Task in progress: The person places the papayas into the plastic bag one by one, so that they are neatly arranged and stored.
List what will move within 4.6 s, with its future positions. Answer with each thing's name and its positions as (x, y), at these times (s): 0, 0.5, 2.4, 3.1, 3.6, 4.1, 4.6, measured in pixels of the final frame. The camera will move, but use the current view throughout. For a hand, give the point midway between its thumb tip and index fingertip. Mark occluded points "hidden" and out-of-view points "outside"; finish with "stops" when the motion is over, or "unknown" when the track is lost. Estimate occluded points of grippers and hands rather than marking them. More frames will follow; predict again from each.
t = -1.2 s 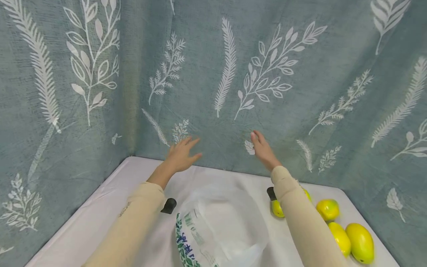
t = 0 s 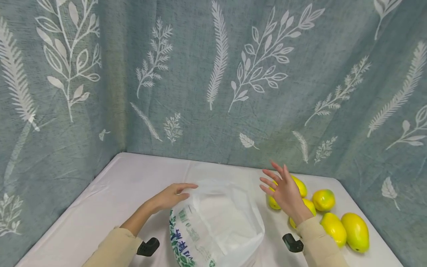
yellow-green papaya: (356, 232) (356, 232) (356, 232) (355, 230) (356, 231) (357, 220) (358, 207)
right hand: (267, 162) (282, 176) (374, 210) (350, 223) (352, 223) unknown

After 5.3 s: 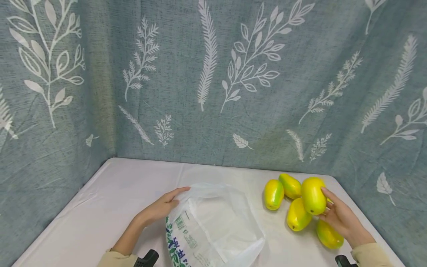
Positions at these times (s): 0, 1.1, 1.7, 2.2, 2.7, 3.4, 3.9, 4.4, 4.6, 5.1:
yellow-green papaya: (314, 196) (263, 188) (242, 190) (229, 199) (222, 206) (213, 211) (204, 213) (205, 212) (205, 212) (209, 209)
left hand: (178, 191) (181, 192) (182, 192) (183, 193) (185, 194) stops
right hand: (309, 186) (260, 177) (239, 179) (226, 186) (218, 193) (212, 198) (206, 201) (206, 200) (205, 200) (211, 196)

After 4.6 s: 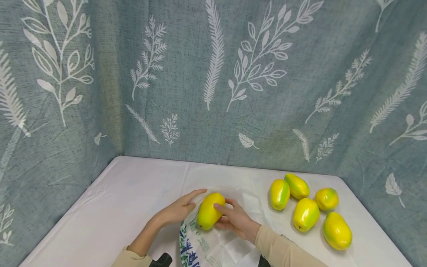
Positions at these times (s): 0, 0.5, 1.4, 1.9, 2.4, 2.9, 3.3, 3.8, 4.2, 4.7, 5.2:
right hand: (211, 199) (216, 195) (232, 188) (252, 181) (285, 171) (316, 174) (335, 183) (355, 201) (352, 212) (335, 215) (333, 216)

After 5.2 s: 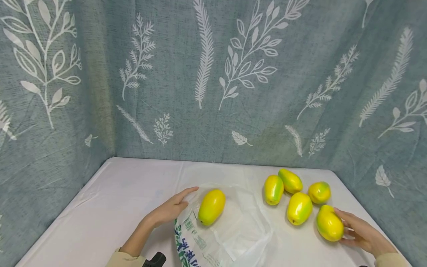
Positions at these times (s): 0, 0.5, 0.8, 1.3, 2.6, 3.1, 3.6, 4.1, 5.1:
yellow-green papaya: (330, 223) (331, 225) (334, 226) (336, 217) (266, 206) (241, 214) (223, 227) (210, 235) (187, 240)
right hand: (326, 210) (323, 212) (326, 213) (332, 204) (267, 188) (241, 195) (219, 208) (206, 216) (188, 220)

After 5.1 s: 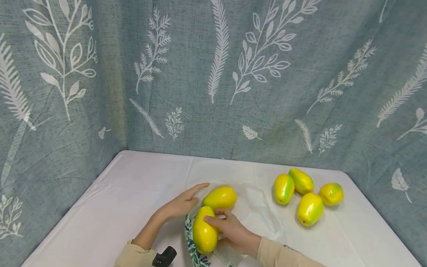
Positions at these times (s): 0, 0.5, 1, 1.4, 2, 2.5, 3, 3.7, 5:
right hand: (202, 212) (199, 214) (197, 217) (199, 218) (216, 212) (237, 198) (252, 194) (276, 187) (324, 192)

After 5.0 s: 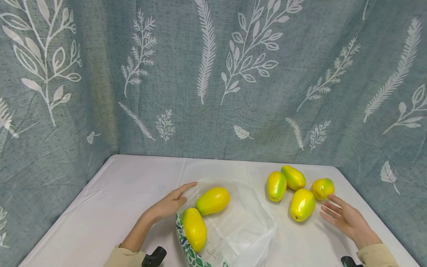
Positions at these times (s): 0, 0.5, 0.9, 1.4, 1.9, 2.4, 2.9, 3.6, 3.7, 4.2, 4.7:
yellow-green papaya: (302, 205) (302, 205) (302, 205) (303, 203) (305, 201) (304, 193) (293, 188) (265, 192) (262, 192) (244, 202) (232, 220)
right hand: (316, 192) (307, 195) (301, 191) (297, 189) (300, 190) (299, 181) (287, 177) (260, 178) (257, 179) (240, 187) (226, 202)

